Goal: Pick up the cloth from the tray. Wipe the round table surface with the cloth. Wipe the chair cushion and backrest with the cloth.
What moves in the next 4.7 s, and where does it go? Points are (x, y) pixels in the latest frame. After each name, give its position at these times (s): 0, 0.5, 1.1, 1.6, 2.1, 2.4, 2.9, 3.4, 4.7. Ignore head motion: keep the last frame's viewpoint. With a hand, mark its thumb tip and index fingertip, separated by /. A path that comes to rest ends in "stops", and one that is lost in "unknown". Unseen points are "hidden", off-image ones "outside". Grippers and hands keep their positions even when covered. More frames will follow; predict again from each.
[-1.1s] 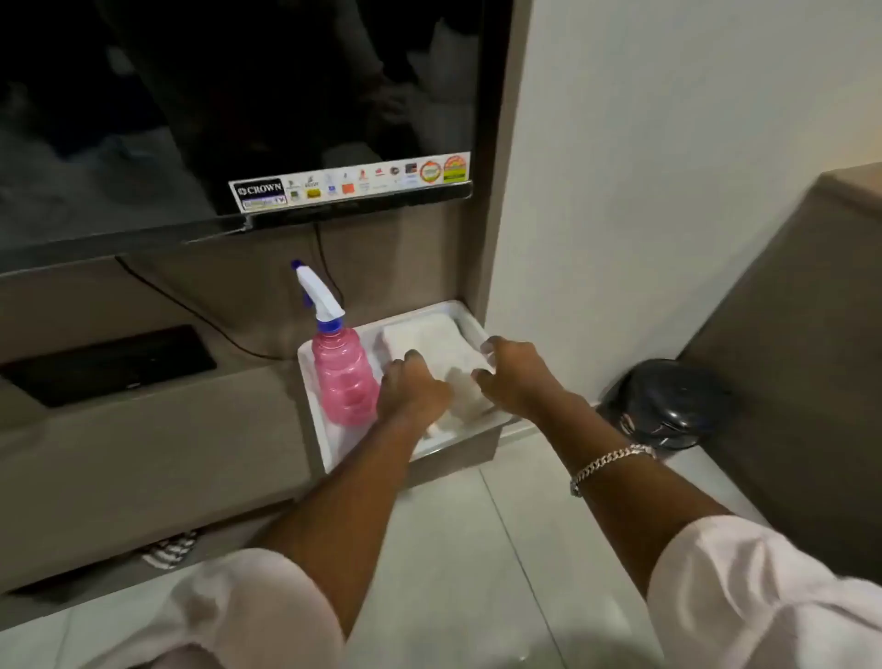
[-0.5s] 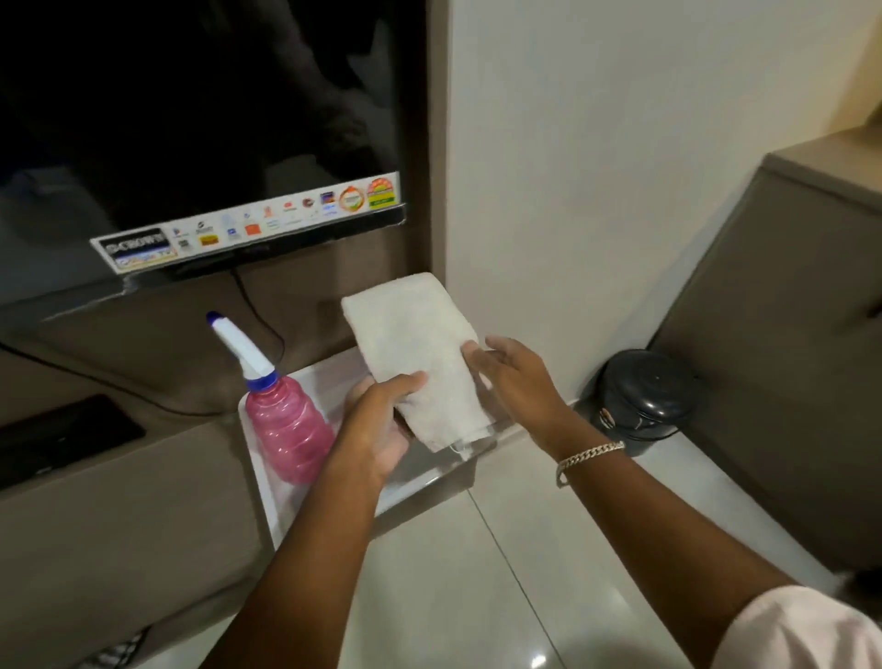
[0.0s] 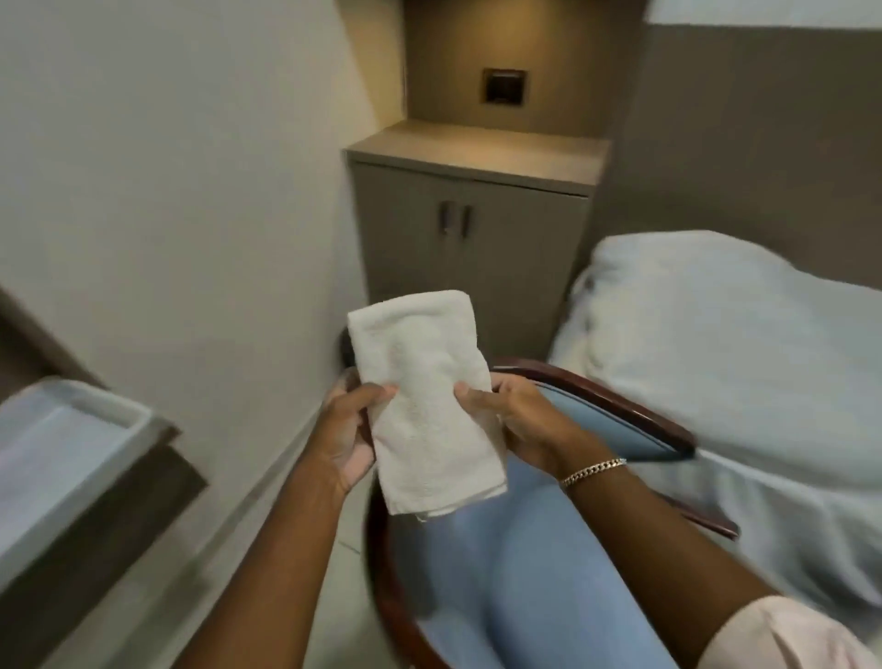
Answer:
white folded cloth: (427, 404) outside outside outside outside outside outside outside (620, 614)
left hand: (396, 395)/(396, 365) (879, 660)/(871, 642) (734, 624)/(710, 572) (734, 624)/(713, 571) (798, 638)/(765, 584) outside outside outside (531, 646)/(456, 606)
right hand: (453, 395)/(449, 405) outside (853, 624)/(872, 599) outside/(824, 661) outside outside outside outside (609, 627)/(590, 592)

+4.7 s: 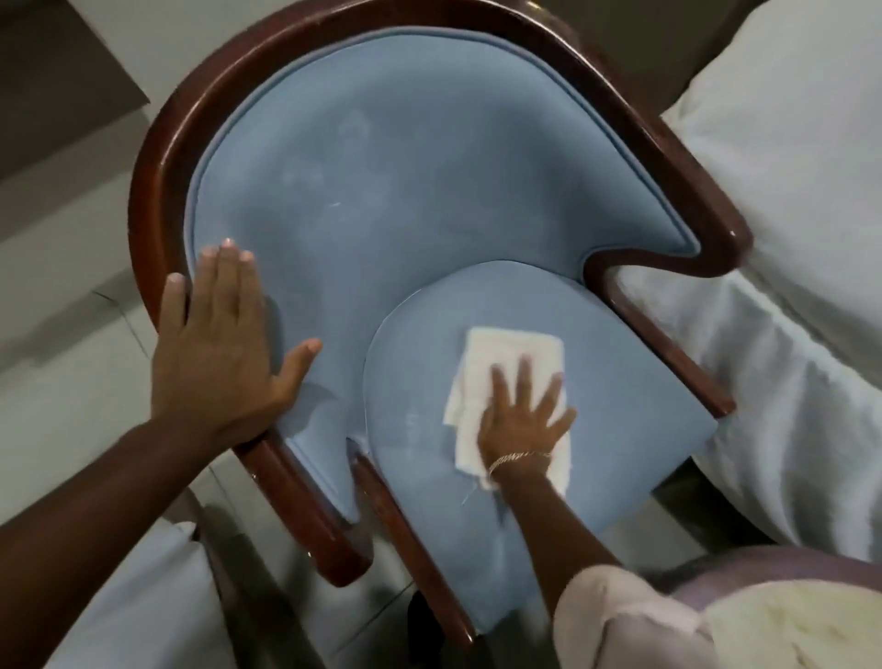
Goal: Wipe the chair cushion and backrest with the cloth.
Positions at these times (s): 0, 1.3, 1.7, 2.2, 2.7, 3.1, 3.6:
white folded cloth: (511, 410) (450, 443) (607, 351) (549, 494) (264, 205) (486, 130) (311, 351)
left hand: (310, 338)/(238, 256) (307, 335)/(243, 258) (303, 338)/(244, 264) (254, 270)/(221, 191) (270, 58)/(291, 22) (287, 48)/outside (283, 72)/(296, 22)
right hand: (490, 413)/(494, 378) (416, 480)/(414, 435) (567, 323)/(600, 307) (506, 474)/(531, 434) (246, 185)/(288, 138) (498, 84)/(541, 123) (275, 307)/(308, 303)

